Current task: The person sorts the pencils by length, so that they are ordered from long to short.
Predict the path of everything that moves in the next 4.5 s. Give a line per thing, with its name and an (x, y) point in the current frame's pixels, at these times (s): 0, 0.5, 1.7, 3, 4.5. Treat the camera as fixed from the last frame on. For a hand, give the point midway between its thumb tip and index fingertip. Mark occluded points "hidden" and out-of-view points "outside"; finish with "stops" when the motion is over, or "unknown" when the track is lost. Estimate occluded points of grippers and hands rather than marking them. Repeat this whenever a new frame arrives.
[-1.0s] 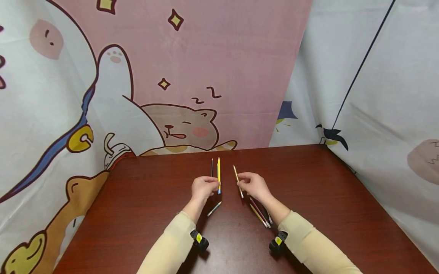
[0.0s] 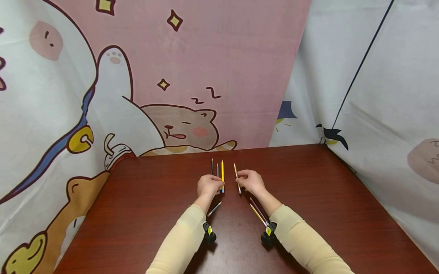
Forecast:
left hand: (227, 184) (228, 182) (229, 183) (233, 181) (235, 191)

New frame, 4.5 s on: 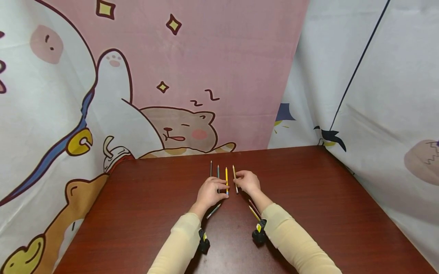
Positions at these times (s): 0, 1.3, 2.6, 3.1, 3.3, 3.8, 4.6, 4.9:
left hand: (234, 192) (233, 192) (220, 189) (215, 198) (215, 199) (214, 201) (218, 204) (220, 205)
right hand: (240, 177) (237, 178) (237, 180) (243, 181) (245, 181) (256, 185) (269, 196) (271, 199)

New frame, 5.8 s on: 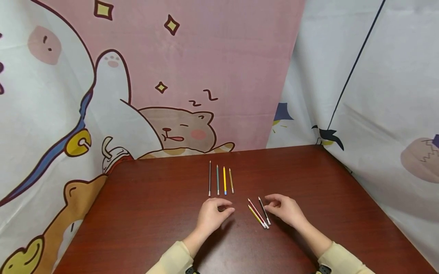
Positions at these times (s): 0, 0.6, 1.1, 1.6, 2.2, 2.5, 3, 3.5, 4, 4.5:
short black pencil: (264, 211) (264, 211) (264, 211) (265, 211) (265, 210) (269, 206) (272, 203) (274, 201) (275, 200) (279, 196)
short yellow pencil with silver end: (257, 217) (257, 217) (257, 217) (257, 217) (257, 217) (257, 217) (257, 217) (257, 217) (260, 225) (256, 226)
left hand: (237, 207) (249, 208) (254, 205) (259, 205) (261, 204) (263, 205) (265, 205) (270, 206) stops
right hand: (270, 204) (271, 207) (270, 206) (269, 206) (269, 205) (272, 204) (275, 200) (277, 198) (278, 197) (282, 193)

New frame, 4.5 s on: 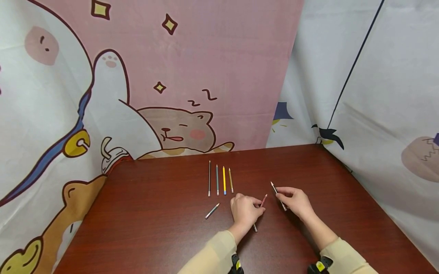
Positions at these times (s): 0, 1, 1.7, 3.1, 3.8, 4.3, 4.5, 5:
red pencil: (261, 208) (259, 202) (254, 197) (239, 184) (238, 181) (237, 181) (238, 181) (249, 185)
short black pencil: (279, 196) (281, 192) (278, 191) (266, 188) (264, 184) stops
short yellow pencil with silver end: (255, 227) (249, 220) stops
left hand: (268, 207) (264, 202) (259, 197) (244, 183) stops
right hand: (281, 193) (284, 189) (282, 188) (270, 186) (268, 181) stops

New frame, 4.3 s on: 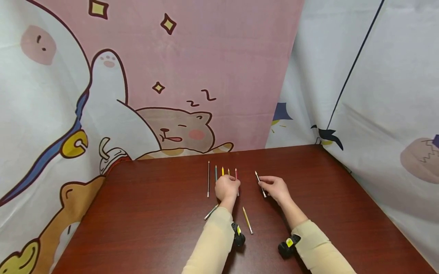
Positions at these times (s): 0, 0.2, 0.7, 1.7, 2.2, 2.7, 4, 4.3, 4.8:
red pencil: (237, 182) (237, 182) (249, 186) (249, 186) (249, 186) (250, 185) (238, 181) stops
short black pencil: (261, 184) (260, 184) (260, 184) (264, 185) (265, 185) (265, 185) (260, 181) (256, 180) (249, 180)
left hand: (241, 182) (242, 182) (242, 181) (256, 188) (258, 193) (257, 195) (246, 190) stops
right hand: (265, 181) (265, 181) (265, 181) (269, 182) (269, 182) (269, 182) (265, 179) (260, 177) (254, 176)

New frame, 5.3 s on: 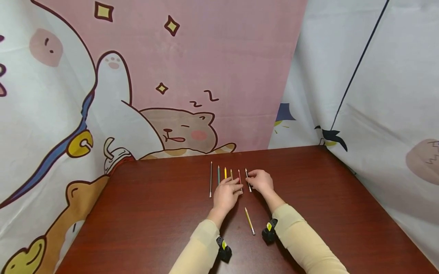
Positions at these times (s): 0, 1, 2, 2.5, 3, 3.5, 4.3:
left hand: (247, 189) (232, 188) (215, 198) (217, 205) (218, 207) (219, 209) (221, 212)
right hand: (253, 177) (252, 179) (260, 190) (259, 197) (257, 204) (254, 209) (251, 213)

